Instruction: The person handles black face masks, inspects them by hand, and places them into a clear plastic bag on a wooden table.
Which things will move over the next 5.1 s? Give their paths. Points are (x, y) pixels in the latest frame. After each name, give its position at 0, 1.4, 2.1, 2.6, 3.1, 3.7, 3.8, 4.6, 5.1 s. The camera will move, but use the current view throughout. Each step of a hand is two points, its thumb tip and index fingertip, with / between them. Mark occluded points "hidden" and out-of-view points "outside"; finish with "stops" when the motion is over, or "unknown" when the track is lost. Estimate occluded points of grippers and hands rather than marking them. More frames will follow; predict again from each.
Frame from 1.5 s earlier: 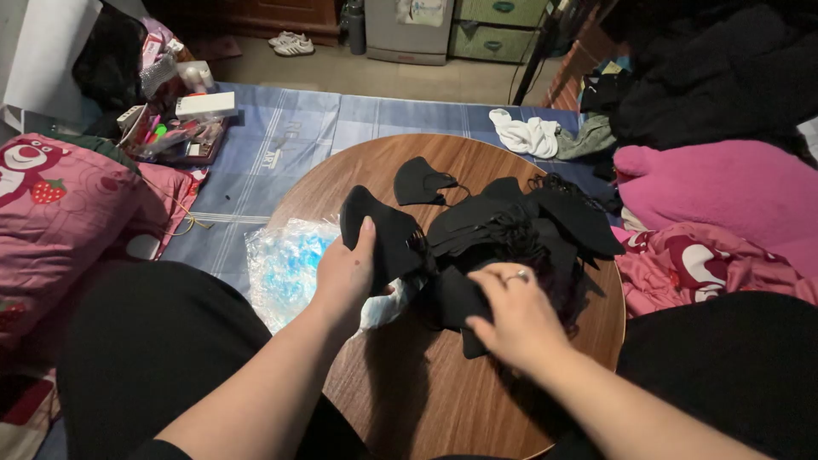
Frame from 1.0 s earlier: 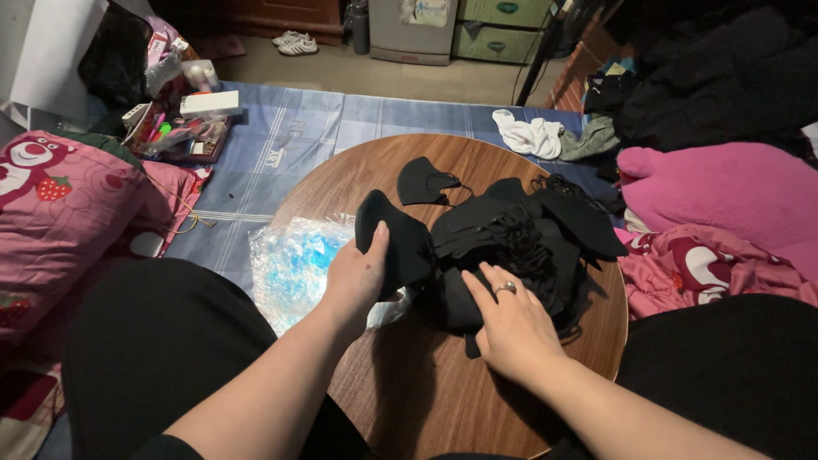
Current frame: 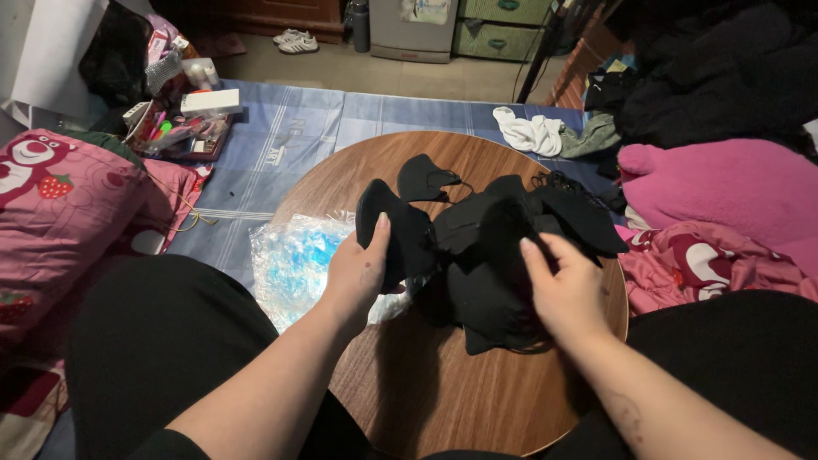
stack of black face masks: (396, 231) (463, 281) (466, 279) (466, 279) (468, 276) (469, 269) (469, 270) (477, 296) (472, 290)
left hand: (387, 207)/(394, 242) (448, 238)/(475, 278) (419, 239)/(486, 273) (419, 238)/(482, 272) (433, 239)/(482, 280) (467, 264)/(476, 276) (473, 259)/(472, 271) (490, 292)/(474, 308) (473, 268)/(470, 305)
right hand: (530, 245)/(533, 238) (485, 261)/(498, 271) (492, 266)/(501, 277) (491, 266)/(497, 274) (487, 270)/(493, 274) (485, 270)/(488, 262) (469, 266)/(485, 250) (485, 252)/(485, 237) (486, 282)/(489, 285)

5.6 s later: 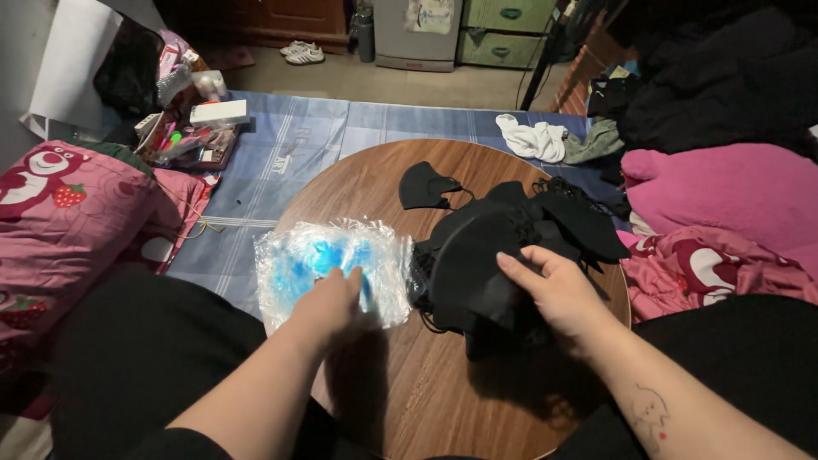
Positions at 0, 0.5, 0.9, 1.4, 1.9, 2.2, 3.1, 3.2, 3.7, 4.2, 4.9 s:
stack of black face masks: (476, 271) (480, 263) (465, 262) (442, 308) (482, 281) (479, 283) (479, 296) (480, 297) (485, 301) (483, 311) (487, 328)
clear plastic bag: (335, 271) (334, 271) (365, 221) (453, 253) (449, 279) (449, 276) (447, 277) (447, 280) (441, 294) (439, 302) (446, 301)
left hand: (361, 309)/(356, 275) (350, 291)/(356, 290) (355, 219)/(365, 229) (435, 270)/(446, 271) (414, 255)/(415, 263) (417, 253)/(414, 239) (414, 244)/(401, 233) (413, 250)/(385, 210) (408, 251)/(403, 254) (398, 248)/(387, 264) (379, 241)/(375, 262)
right hand: (501, 259)/(503, 268) (508, 251)/(509, 263) (483, 267)/(486, 269) (464, 288)/(456, 293) (513, 265)/(500, 264) (500, 268)/(507, 275) (496, 279)/(505, 287) (494, 278)/(504, 287) (497, 280)/(505, 288) (497, 293)/(506, 297) (498, 308)/(505, 307)

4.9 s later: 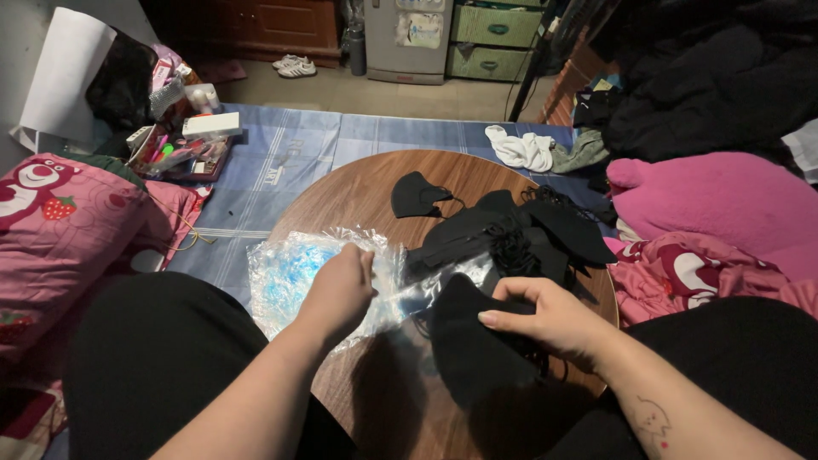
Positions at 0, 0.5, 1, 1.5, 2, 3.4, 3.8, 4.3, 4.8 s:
stack of black face masks: (478, 340) (480, 328) (483, 319) (479, 329) (481, 302) (477, 336) (480, 325) (482, 319) (483, 314)
clear plastic bag: (437, 313) (434, 318) (449, 312) (455, 301) (399, 230) (461, 297) (450, 279) (449, 274) (444, 267)
left hand: (371, 254)/(368, 275) (372, 235)/(385, 256) (415, 299)/(408, 254) (419, 276)/(420, 289) (360, 226)/(382, 241) (436, 281)/(449, 265) (444, 290)/(458, 274) (451, 306)/(461, 284) (453, 309)/(467, 290)
right hand: (488, 320)/(496, 319) (491, 311)/(498, 313) (495, 302)/(503, 305) (495, 317)/(501, 316) (489, 295)/(500, 283) (485, 305)/(479, 306) (486, 298)/(466, 292) (492, 293)/(477, 278) (497, 283)/(485, 294)

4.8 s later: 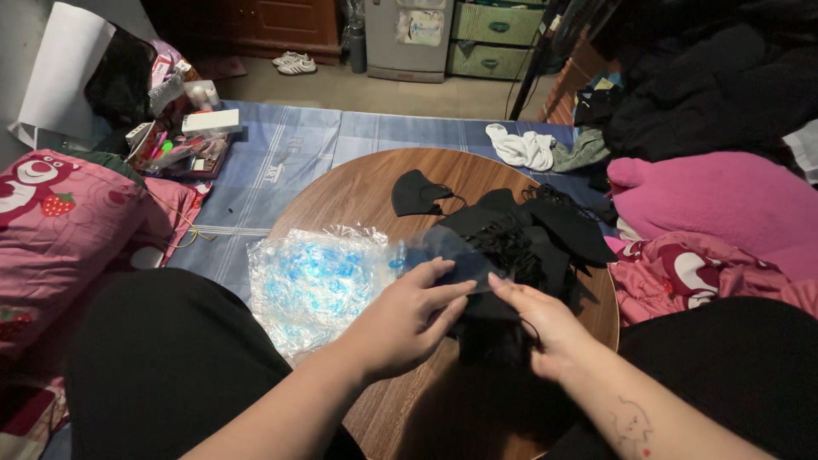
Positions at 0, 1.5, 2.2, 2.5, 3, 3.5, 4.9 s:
clear plastic bag: (447, 266) (455, 268) (463, 273) (465, 272) (472, 270) (472, 290) (474, 300)
left hand: (457, 308)/(471, 289) (472, 309)/(486, 286) (521, 351)/(536, 338) (528, 350)/(542, 344) (544, 363)/(553, 366) (404, 257)/(403, 250) (446, 273)/(446, 286)
right hand: (500, 282)/(488, 293) (496, 278)/(481, 276) (515, 280)/(496, 277) (500, 284)/(496, 300) (499, 274)/(496, 276) (490, 282)/(491, 271) (513, 277)/(518, 242)

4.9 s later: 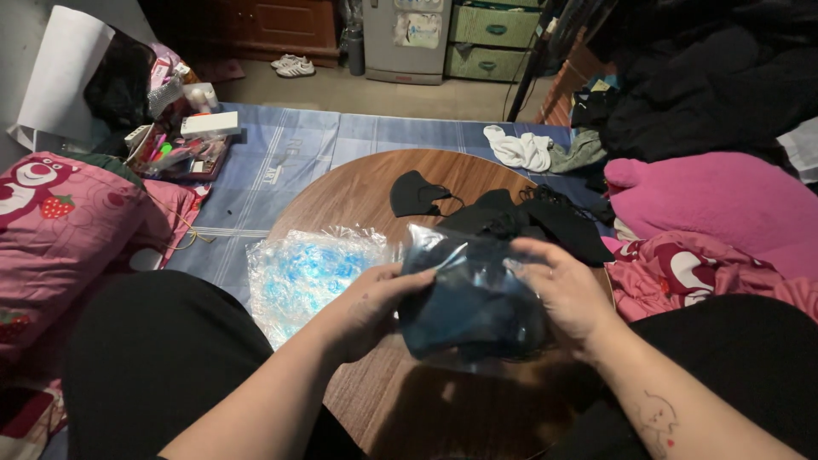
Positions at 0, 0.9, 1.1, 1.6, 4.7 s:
stack of black face masks: (470, 304) (458, 271) (493, 273) (468, 306) hidden
clear plastic bag: (470, 299) (470, 262) (498, 260) (470, 292) hidden
left hand: (441, 271)/(442, 285) (432, 269)/(447, 265) (439, 263)/(447, 280) (449, 295)/(440, 308) (331, 317)/(340, 317)
right hand: (509, 275)/(514, 241) (472, 298)/(453, 289) (522, 255)/(491, 259) (524, 253)/(482, 261) unknown

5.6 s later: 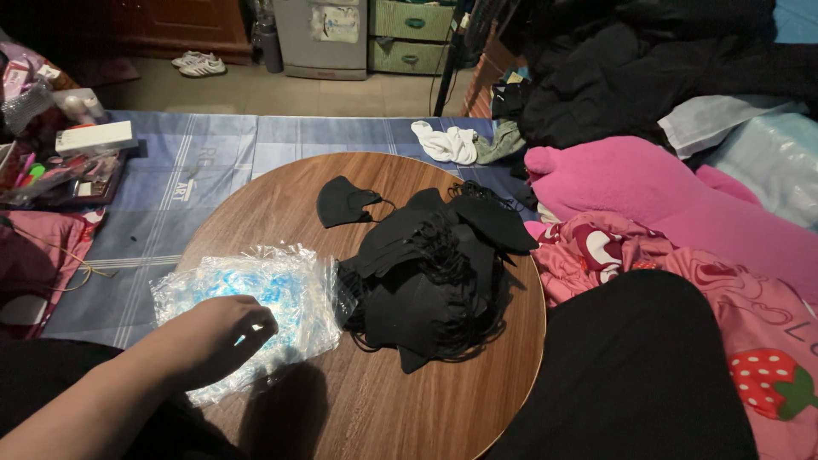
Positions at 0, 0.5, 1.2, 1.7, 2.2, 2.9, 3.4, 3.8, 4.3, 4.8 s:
small bundle of black face masks: (493, 218) (493, 218) (493, 218) (486, 219) (483, 218) (479, 217) (476, 203) (445, 257) (444, 252) (432, 260)
left hand: (262, 335)/(267, 335) (266, 329)/(264, 331) (258, 322)/(258, 326) (256, 323)/(262, 324) (255, 324)/(261, 327) (257, 322)/(261, 328) (260, 322)/(265, 324) (259, 323)/(262, 327) (270, 326)/(273, 329) (291, 322)/(283, 334)

